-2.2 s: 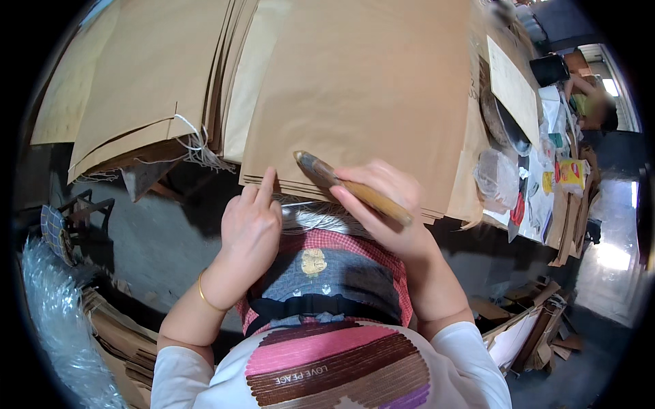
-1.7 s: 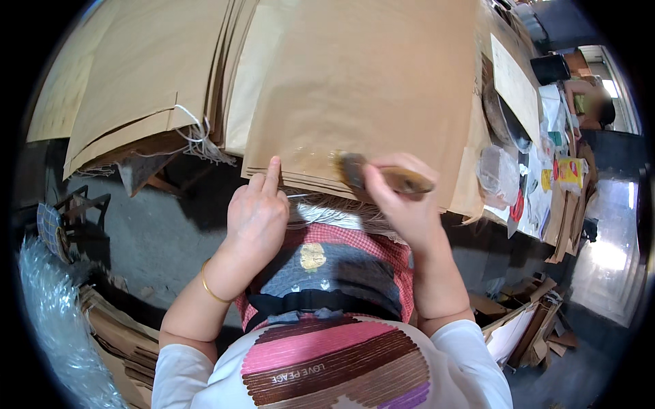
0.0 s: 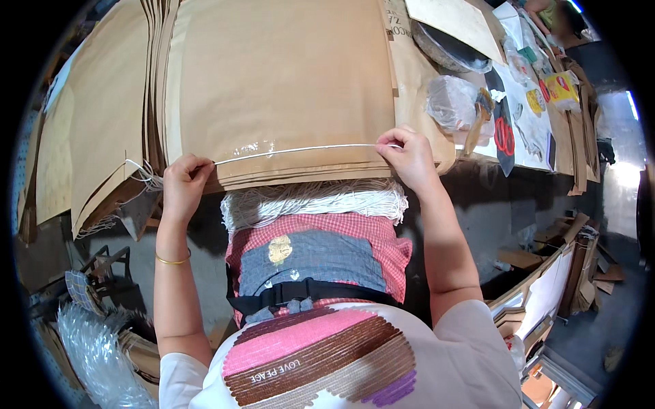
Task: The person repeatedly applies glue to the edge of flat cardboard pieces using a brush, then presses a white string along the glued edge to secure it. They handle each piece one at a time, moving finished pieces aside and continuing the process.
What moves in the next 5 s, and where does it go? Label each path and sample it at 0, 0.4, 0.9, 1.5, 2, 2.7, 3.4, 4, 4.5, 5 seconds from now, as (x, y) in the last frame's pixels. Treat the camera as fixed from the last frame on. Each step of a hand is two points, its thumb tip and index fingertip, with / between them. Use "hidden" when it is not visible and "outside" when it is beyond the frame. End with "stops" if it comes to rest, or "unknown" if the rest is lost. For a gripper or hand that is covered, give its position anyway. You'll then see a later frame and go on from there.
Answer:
wooden-handled glue brush: (478, 121) (478, 121) (478, 121) (478, 121) (478, 121) (478, 121) (478, 121) (494, 142) (256, 158) (379, 143)
flat brown paper bag: (283, 56) (283, 56) (280, 62) (280, 65) (281, 45) (123, 91) (107, 102) stops
white string: (299, 149) (299, 151) (270, 157) (270, 157) (251, 149) (221, 136) (133, 162) stops
left hand: (211, 168)/(208, 166) (206, 172)/(209, 160) (219, 186)/(218, 165) (280, 187)/(263, 138) (221, 165)/(194, 139) (87, 219)/(94, 219) (110, 219)/(107, 217) (262, 225)/(262, 223) (230, 226)/(225, 222) (235, 212)/(230, 205)
right hand: (380, 147)/(381, 143) (379, 156)/(395, 149) (368, 144)/(370, 144) (291, 186)/(296, 136) (381, 140)/(395, 116) (232, 118)/(229, 99) (438, 129)/(428, 109) (484, 138)/(489, 133) (241, 157)/(244, 158) (366, 136)/(375, 143)

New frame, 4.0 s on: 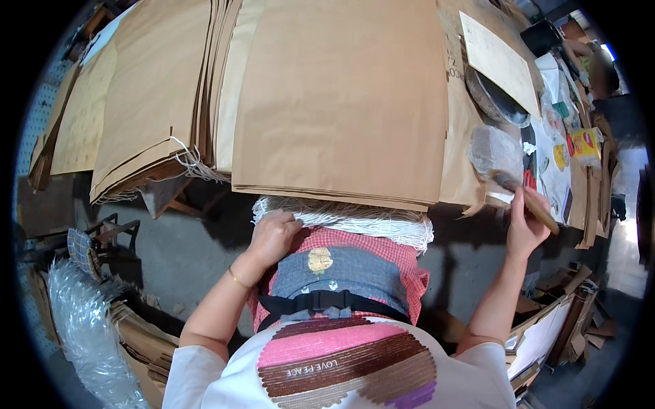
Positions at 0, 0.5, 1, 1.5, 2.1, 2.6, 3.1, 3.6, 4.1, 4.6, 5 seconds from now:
wooden-handled glue brush: (524, 196) (317, 171) (427, 180) (320, 184) (423, 172) (390, 165) (522, 155) (504, 159) stops
white string: hidden hidden hidden hidden hidden hidden hidden (276, 280) (357, 171) (354, 176) (306, 171)
left hand: (296, 232)/(296, 230) (270, 228)/(266, 222) (276, 215)/(272, 207) (267, 213)/(265, 206) (269, 212)/(265, 207) (269, 211)/(266, 202) (267, 214)/(265, 211) (223, 266)/(220, 266) (266, 166)/(264, 162) (273, 184)/(286, 169) (274, 172)/(270, 169)
right hand: (516, 191)/(521, 187) (307, 166)/(308, 168) (419, 171)/(424, 179) (310, 186)/(317, 178) (407, 170)/(412, 170) (378, 159)/(383, 170) (513, 154)/(516, 142) (372, 271)/(360, 263) (429, 185)/(434, 181) (421, 186)/(431, 184) (414, 176)/(418, 176)

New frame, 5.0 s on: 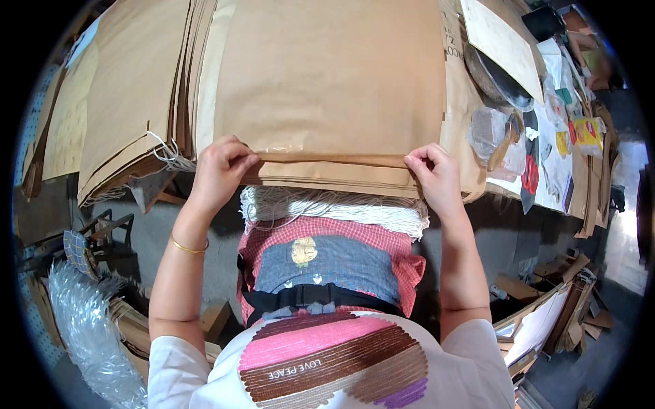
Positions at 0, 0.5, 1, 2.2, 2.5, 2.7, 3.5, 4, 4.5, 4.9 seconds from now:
flat brown paper bag: (333, 61) (330, 62) (334, 61) (117, 72) (137, 60) stops
white string: (288, 158) (225, 156) hidden (181, 142) (157, 141) stops
left hand: (255, 160)/(252, 157) (295, 175)/(287, 141) (291, 189)/(252, 130) (74, 186)/(78, 190) (118, 197)/(117, 198) (228, 285)/(223, 286) (338, 261)/(331, 249) (342, 267)/(334, 256) (350, 271)/(342, 260) (351, 275)/(344, 263)
right hand: (408, 159)/(412, 160) (404, 151)/(415, 152) (370, 180)/(410, 143) (176, 125)/(177, 113) (370, 255)/(375, 254) (408, 344)/(402, 330) (350, 359)/(343, 352) (341, 360)/(335, 355) (383, 370)/(386, 374) (416, 378)/(418, 382)

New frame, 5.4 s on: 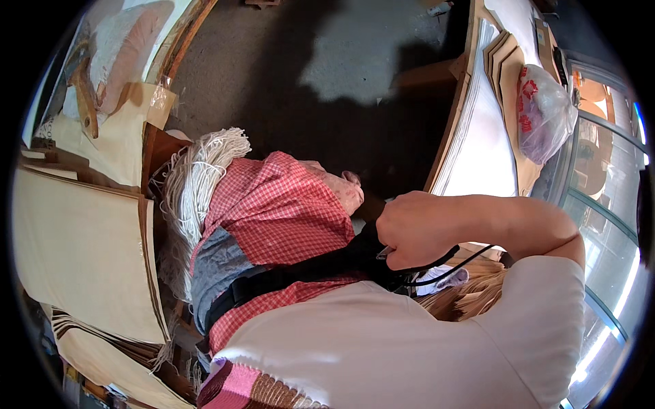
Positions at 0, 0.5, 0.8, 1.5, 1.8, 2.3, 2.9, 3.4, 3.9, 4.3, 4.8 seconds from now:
wooden-handled glue brush: (84, 90) (84, 90) (84, 90) (75, 67) hidden hidden (135, 329) (140, 330) (111, 229) (69, 99) (81, 112)
left hand: (248, 262)/(241, 256) (265, 333)/(264, 327) (286, 365)/(287, 358) (178, 273)/(136, 265) (194, 278)/(160, 272) (208, 291)/(203, 287) (190, 333)/(187, 331) (180, 317)/(178, 315) (184, 324)/(183, 323) (185, 340)/(187, 340) (180, 402)/(186, 399)
right hand: (396, 257)/(411, 247) (395, 272)/(406, 258) (391, 238)/(392, 225) (82, 62)/(76, 53) unknown

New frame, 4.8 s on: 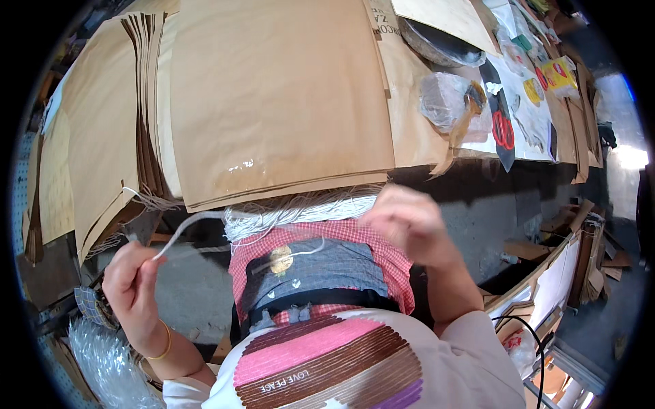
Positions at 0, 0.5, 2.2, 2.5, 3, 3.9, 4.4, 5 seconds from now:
flat brown paper bag: (276, 77) (276, 77) (277, 73) (277, 72) (279, 62) (275, 49) (206, 66) (107, 119)
white string: (220, 215) (268, 236) hidden hidden (389, 155) (348, 158) (312, 161) (152, 186)
left hand: (166, 273)/(161, 274) (172, 246)/(169, 237) (217, 177)/(211, 177) (239, 180)/(232, 154) (223, 184)/(193, 157) (212, 178)/(194, 158) (138, 231)/(144, 236) (75, 233)/(74, 239)
right hand: (356, 241)/(350, 230) (374, 221)/(365, 217) (367, 144)/(374, 147) (347, 147)/(352, 129) (372, 154)/(400, 126) (396, 140)/(402, 129) (332, 132)/(332, 133) (187, 205)/(179, 191)

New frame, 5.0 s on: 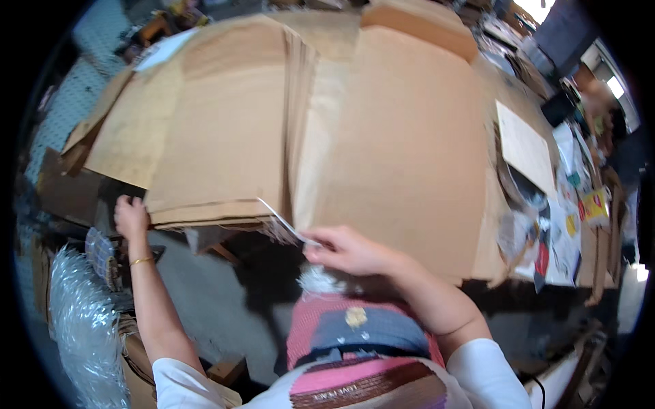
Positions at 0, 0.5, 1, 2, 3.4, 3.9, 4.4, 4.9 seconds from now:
wooden-handled glue brush: (525, 246) (524, 245) (539, 188) (404, 269) (537, 245) (524, 249) stops
flat brown paper bag: (230, 123) (270, 130) stops
white string: (285, 223) (260, 208) stops
white string: hidden hidden hidden hidden hidden (348, 338) (409, 255) (392, 247)
left hand: (133, 201)/(127, 204) (363, 269)/(364, 263) (358, 300)/(359, 291) (309, 299)/(307, 293) (334, 294)/(337, 290) (288, 371)/(284, 373) (252, 215)/(262, 212) (282, 226)/(271, 206)
right hand: (311, 254)/(300, 237) (520, 267)/(520, 246) (538, 182)/(538, 190) (397, 273)/(398, 260) (533, 248)/(535, 237) (387, 326)/(380, 320) (470, 268)/(468, 264) (457, 263)/(462, 258)

